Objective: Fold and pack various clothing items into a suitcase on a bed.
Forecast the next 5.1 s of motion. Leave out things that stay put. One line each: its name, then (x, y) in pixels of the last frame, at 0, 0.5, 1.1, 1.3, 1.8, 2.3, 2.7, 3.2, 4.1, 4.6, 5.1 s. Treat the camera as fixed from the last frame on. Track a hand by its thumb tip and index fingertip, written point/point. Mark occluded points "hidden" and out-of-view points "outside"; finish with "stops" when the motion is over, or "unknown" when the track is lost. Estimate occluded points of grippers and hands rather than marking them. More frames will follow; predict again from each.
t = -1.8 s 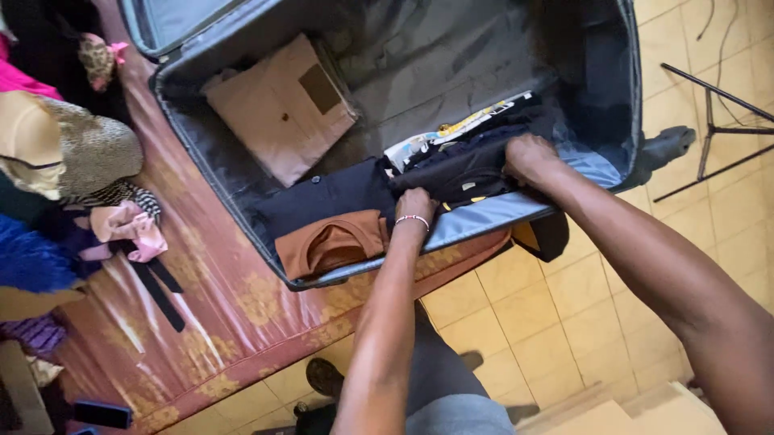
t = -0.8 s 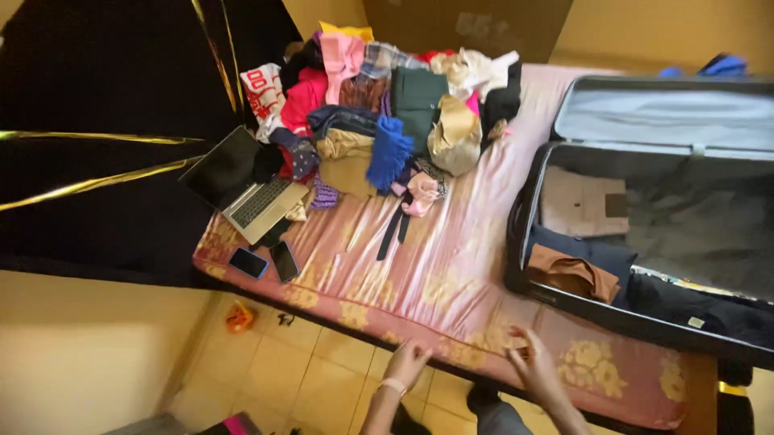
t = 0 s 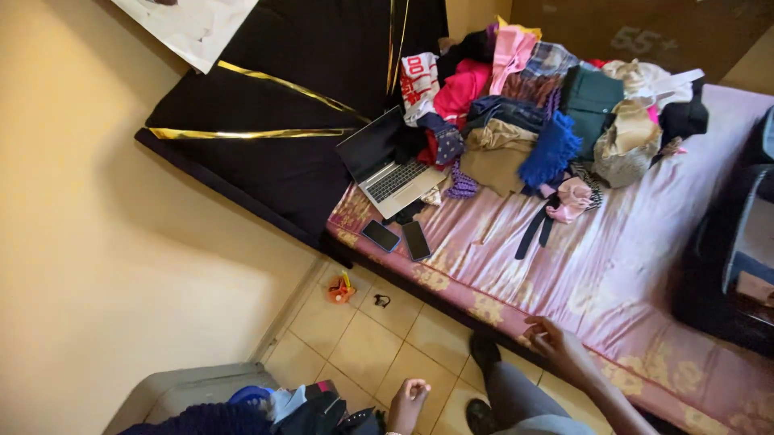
white pinstriped baseball jersey with red 00: (420, 85) (420, 85) (420, 85) (414, 88) (425, 82) (423, 83) (426, 118) (444, 205) (500, 336) (533, 317) (497, 225)
left hand: (428, 387)/(421, 384) (410, 346)/(403, 344) (412, 232)/(413, 235) (395, 174)/(395, 171) (436, 154)/(435, 156) (427, 135)/(420, 121) (430, 158)/(430, 162) (432, 235)/(439, 232) unknown
right hand: (533, 336)/(528, 324) (474, 266)/(472, 262) (437, 131)/(436, 134) (421, 124)/(423, 118) (452, 126)/(450, 130) (441, 109)/(442, 107) (448, 192)/(449, 195) (473, 203)/(474, 204) (480, 328)/(469, 304) (543, 324)/(550, 313) (664, 269)/(674, 266)

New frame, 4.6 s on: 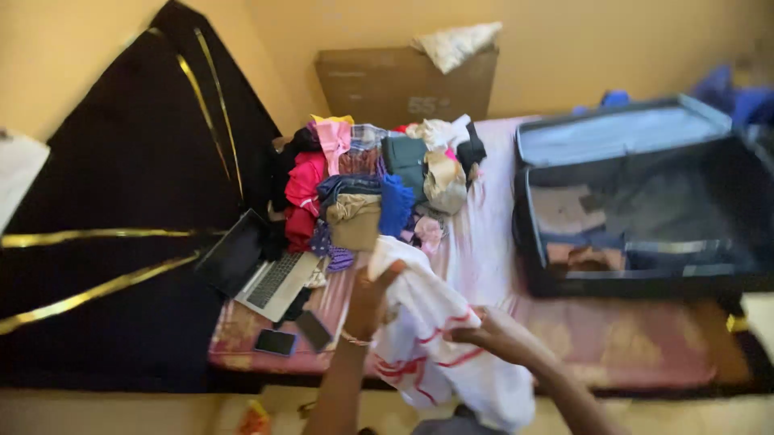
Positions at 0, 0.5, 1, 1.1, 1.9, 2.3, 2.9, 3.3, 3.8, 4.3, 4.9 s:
white pinstriped baseball jersey with red 00: (435, 338) (372, 265) (349, 295) (348, 306) (294, 370) (322, 368) (345, 351) (319, 349) (347, 325) (376, 310) (411, 208)
left hand: (381, 273)/(388, 272) (269, 233)/(274, 231) (230, 230)/(243, 239) (229, 234)/(243, 243) (324, 313)/(324, 308) (296, 294)/(305, 293) (284, 285)/(296, 290) (248, 275)/(261, 277) (213, 256)/(237, 266) (249, 253)/(253, 267) (274, 156)/(289, 163)
right hand: (451, 351)/(455, 342) (503, 260)/(508, 256) (475, 271)/(472, 268) (474, 284)/(470, 278) (326, 345)/(335, 339) (364, 363)/(369, 345) (426, 359)/(430, 363) (457, 338)/(446, 331) (525, 312)/(513, 307) (535, 314)/(535, 311) (557, 203)/(552, 203)

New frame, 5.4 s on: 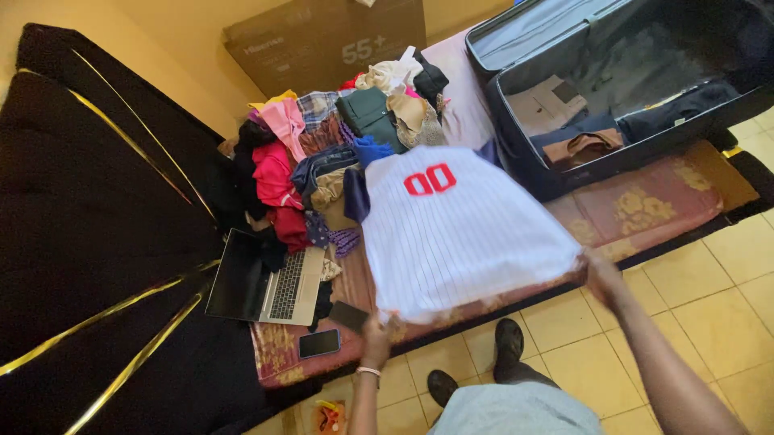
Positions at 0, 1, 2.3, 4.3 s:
white pinstriped baseball jersey with red 00: (453, 230) (453, 255) (453, 255) (448, 248)
left hand: (395, 313)/(392, 323) (446, 363)/(441, 364) (406, 299)/(406, 302) (359, 216)/(343, 203)
right hand: (581, 252)/(572, 256) (534, 315)/(527, 314) (462, 301)/(463, 303) unknown

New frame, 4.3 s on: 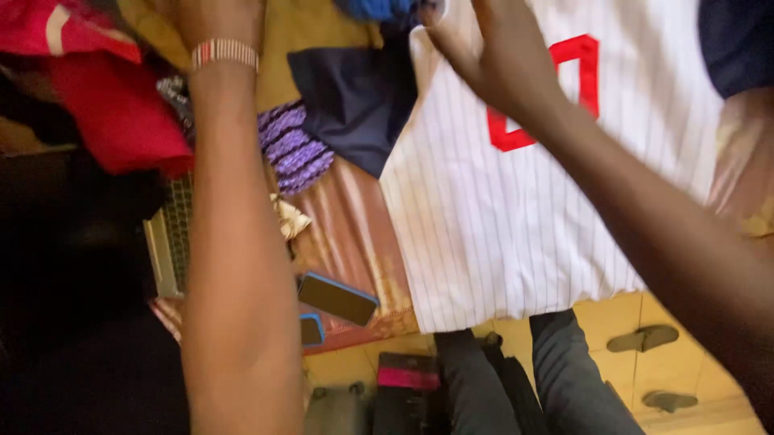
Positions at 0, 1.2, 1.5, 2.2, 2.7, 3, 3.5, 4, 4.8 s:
white pinstriped baseball jersey with red 00: (544, 151) (582, 208) (581, 199) (568, 194) (568, 194) (579, 188) (574, 185) (571, 179) (627, 218)
left hand: (260, 15)/outside (282, 144)/(281, 142) (390, 167)/(350, 132) (454, 206)/(408, 172) (440, 210)/(428, 183) (438, 201)/(433, 198) (430, 196)/(425, 196) (433, 203)/(424, 196) outside

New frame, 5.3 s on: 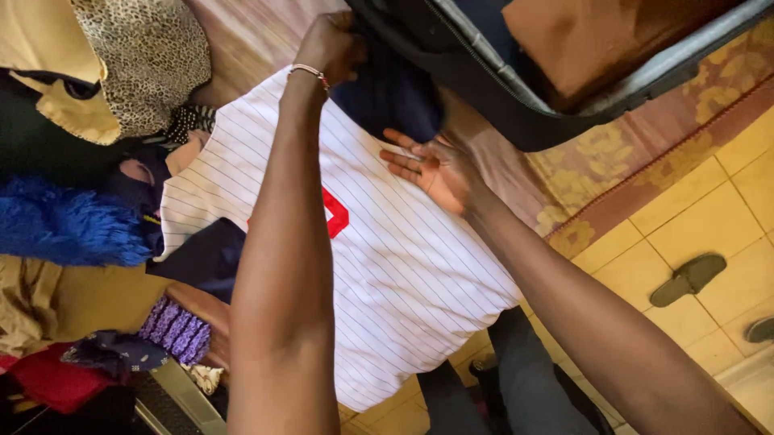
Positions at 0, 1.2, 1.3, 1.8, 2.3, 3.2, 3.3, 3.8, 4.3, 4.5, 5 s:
white pinstriped baseball jersey with red 00: (351, 236) (292, 236) (292, 236) (319, 245) (341, 241) (332, 236) (332, 236) (330, 252) (307, 263) (336, 245) (346, 252)
left hand: (370, 63)/(372, 49) (295, 215)/(307, 211) (313, 222)/(323, 219) (328, 79)/(334, 76) (323, 47)/(320, 55) (303, 313)/(309, 310) (235, 315)/(240, 311) (218, 300)/(223, 305) (219, 297)/(232, 299) (221, 288)/(236, 282) (180, 236)/(169, 242)
right hand: (418, 146)/(422, 157) (326, 188)/(326, 155) (345, 182)/(342, 153) (377, 159)/(386, 143) (381, 160)/(398, 156) (340, 245)/(348, 244) (254, 292)/(269, 289) unknown

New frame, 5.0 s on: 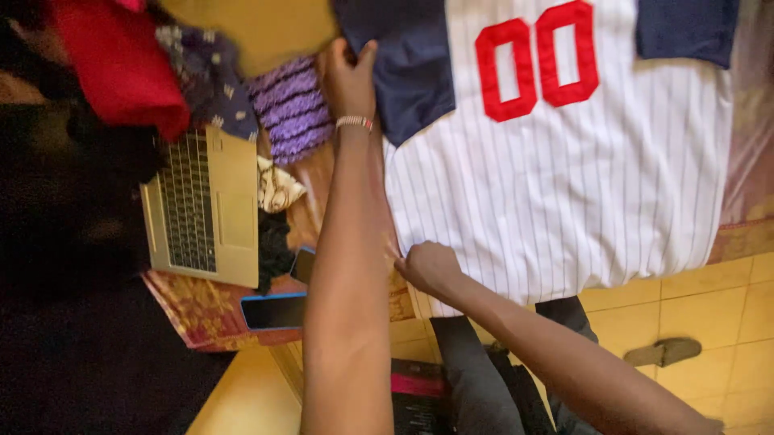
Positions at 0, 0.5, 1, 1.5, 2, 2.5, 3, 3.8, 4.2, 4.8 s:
white pinstriped baseball jersey with red 00: (550, 139) (574, 118) (559, 125) (609, 160) (625, 187) (627, 190) (623, 174) (652, 133) (583, 167) (528, 166)
left hand: (373, 40)/(351, 43) (427, 18)/(410, 19) (467, 136)/(462, 143) (507, 287)/(494, 275) (563, 315)/(548, 301) (531, 317)/(520, 310) (656, 260)/(649, 255) outside (577, 58)/(568, 50) (576, 193)/(578, 191)
right hand: (397, 260)/(422, 274) (483, 273)/(494, 281) (497, 246)/(501, 252) (516, 240)/(518, 233) (549, 249)/(547, 250) (550, 286)/(555, 287) (732, 242)/(719, 240) (758, 250)/(759, 215) (676, 269)/(673, 228) (639, 289)/(644, 268)

